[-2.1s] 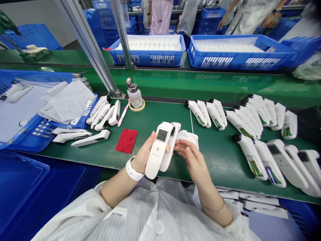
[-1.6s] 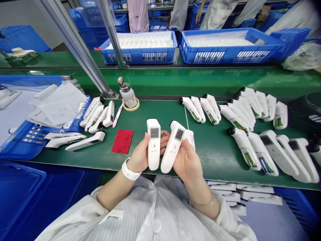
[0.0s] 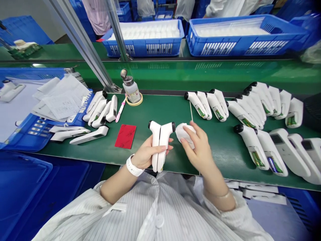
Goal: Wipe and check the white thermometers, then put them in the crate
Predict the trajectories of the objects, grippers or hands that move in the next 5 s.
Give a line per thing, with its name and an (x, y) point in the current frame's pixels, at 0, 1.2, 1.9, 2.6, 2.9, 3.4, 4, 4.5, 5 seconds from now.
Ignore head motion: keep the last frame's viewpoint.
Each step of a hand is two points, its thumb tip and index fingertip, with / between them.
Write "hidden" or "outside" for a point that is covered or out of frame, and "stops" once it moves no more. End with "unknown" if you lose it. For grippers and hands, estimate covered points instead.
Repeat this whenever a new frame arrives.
white infrared thermometer: (155, 144) (166, 148) (161, 147) (161, 147) (161, 147) (154, 148) (158, 148) stops
white infrared thermometer: (165, 144) (177, 147) (175, 147) (175, 148) (175, 148) (176, 148) (181, 147) (187, 145) (188, 130)
white wiping cloth: (185, 134) (199, 121) (199, 121) (199, 121) (199, 121) (199, 121) (199, 121) (199, 121) (184, 143)
left hand: (168, 147)/(167, 137) (172, 148)/(169, 133) (161, 136)/(166, 131) (163, 138)/(165, 130) (163, 137)/(166, 131) (161, 135)/(159, 126) (152, 129)/(163, 127) (167, 145)/(165, 130) (154, 129)/(163, 129)
right hand: (180, 142)/(180, 129) (183, 136)/(173, 132) (178, 136)/(180, 125) (177, 136)/(178, 129) (177, 137)/(178, 129) (178, 137)/(184, 124) (183, 134)/(178, 132) (182, 133)/(181, 131) (180, 137)/(178, 128)

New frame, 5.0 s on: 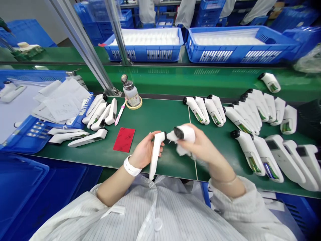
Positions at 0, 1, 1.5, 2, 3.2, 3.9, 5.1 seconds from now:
white infrared thermometer: (156, 153) (155, 175) (156, 156) (159, 162) (229, 217) (230, 220) hidden
white infrared thermometer: (186, 135) (163, 154) (207, 176) (210, 154) (241, 185) (228, 210) hidden
white wiping cloth: (182, 147) (160, 140) (179, 167) (185, 136) stops
left hand: (153, 133)/(162, 133) (161, 142)/(164, 144) (157, 134)/(166, 138) (169, 159)/(169, 138) (216, 228)/(246, 240) (197, 186)/(215, 183) (191, 151)/(198, 144)
right hand: (177, 141)/(176, 132) (165, 154)/(161, 146) (190, 179)/(191, 166) (194, 151)/(199, 142) (247, 192)/(235, 178) (235, 214)/(239, 216) (293, 113)/(296, 105)

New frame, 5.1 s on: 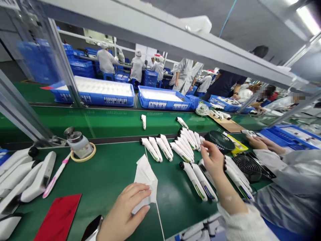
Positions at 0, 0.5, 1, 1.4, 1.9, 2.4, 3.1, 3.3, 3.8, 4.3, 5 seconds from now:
white wiping cloth: (145, 178) (145, 178) (145, 178) (145, 178) (145, 178) (145, 178) (145, 178) (145, 178) (145, 178) (145, 178) (134, 186)
white infrared thermometer: (144, 121) (144, 121) (125, 121) (103, 202) (108, 214) (108, 219) (106, 234) (112, 223) (114, 223) (92, 223) outside
white infrared thermometer: (183, 123) (174, 117) (131, 119) (106, 185) (127, 206) (129, 212) (133, 219) (134, 217) (129, 220) (119, 208) outside
right hand: (200, 148)/(200, 142) (171, 122)/(173, 121) (125, 124)/(127, 124) (121, 182)/(113, 179) (146, 199)/(133, 207) (148, 203)/(135, 207) (149, 207)/(136, 212) (141, 222)/(135, 204) (133, 233)/(131, 209) (125, 219)/(122, 205) (134, 191)/(135, 188)

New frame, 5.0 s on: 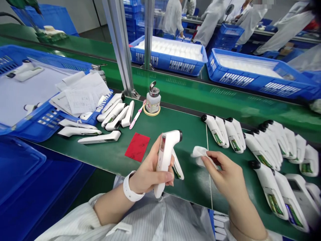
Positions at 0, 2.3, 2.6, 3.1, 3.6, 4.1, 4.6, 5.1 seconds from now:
white wiping cloth: (200, 155) (148, 95) (155, 134) (167, 160) (188, 155) (197, 168) (191, 176) (189, 207)
white infrared thermometer: (165, 161) (119, 166) (124, 172) (146, 174) (150, 172) (159, 172) (165, 174) (164, 170)
left hand: (173, 176)/(166, 137) (127, 183)/(122, 134) (129, 192)/(127, 138) (157, 193)/(142, 141) (162, 189)/(147, 141) (144, 150)/(157, 137) (153, 152)/(165, 140) (153, 151)/(163, 140)
right hand: (204, 159)/(204, 157) (152, 95)/(150, 90) (161, 132)/(147, 121) (174, 161)/(160, 150) (191, 153)/(183, 143) (200, 166)/(194, 157) (191, 171)/(182, 163) (192, 200)/(179, 194)

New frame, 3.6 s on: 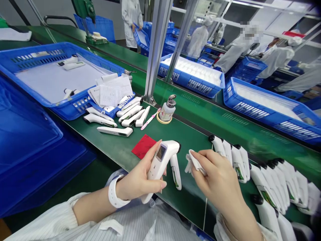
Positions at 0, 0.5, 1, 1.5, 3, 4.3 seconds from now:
white wiping cloth: (194, 163) (199, 175) (191, 178) (183, 208) (202, 171) (202, 171)
white infrared thermometer: (157, 168) (165, 170) (170, 173) (168, 171) (175, 172) (170, 173)
white infrared thermometer: (176, 171) (176, 171) (176, 171) (176, 171) (191, 175) (190, 174)
left hand: (167, 184)/(159, 142) (157, 147)/(169, 142) (164, 152)/(175, 145) (163, 152)/(172, 146) (175, 169)/(177, 155) (174, 166)/(170, 149)
right hand: (196, 163)/(190, 153) (202, 177)/(198, 166) (193, 179)/(188, 167) (188, 206)/(178, 197) (182, 192)/(185, 169) (185, 190)/(192, 173)

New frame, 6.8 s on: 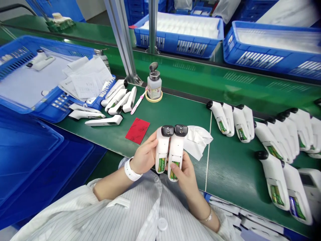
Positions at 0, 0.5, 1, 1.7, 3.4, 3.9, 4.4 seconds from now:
white wiping cloth: (198, 141) (198, 141) (198, 141) (198, 141) hidden hidden (222, 134)
white infrared thermometer: (162, 149) (165, 151) (166, 151) (235, 211) hidden hidden hidden
white infrared thermometer: (176, 152) (183, 151) (192, 152) (249, 187) hidden hidden hidden
white infrared thermometer: hidden (317, 103) (317, 103) (317, 103) (269, 86) outside (207, 136)
white infrared thermometer: hidden hidden hidden outside outside outside (247, 153)
left hand: (159, 138)/(166, 128) (167, 146)/(166, 135) (168, 152)/(165, 136) (231, 225)/outside unknown
right hand: (171, 161)/(173, 155) (181, 157)/(177, 154) (183, 158)/(183, 149) (251, 206)/(230, 185) (275, 87)/(282, 86) outside (248, 164)/(220, 157)

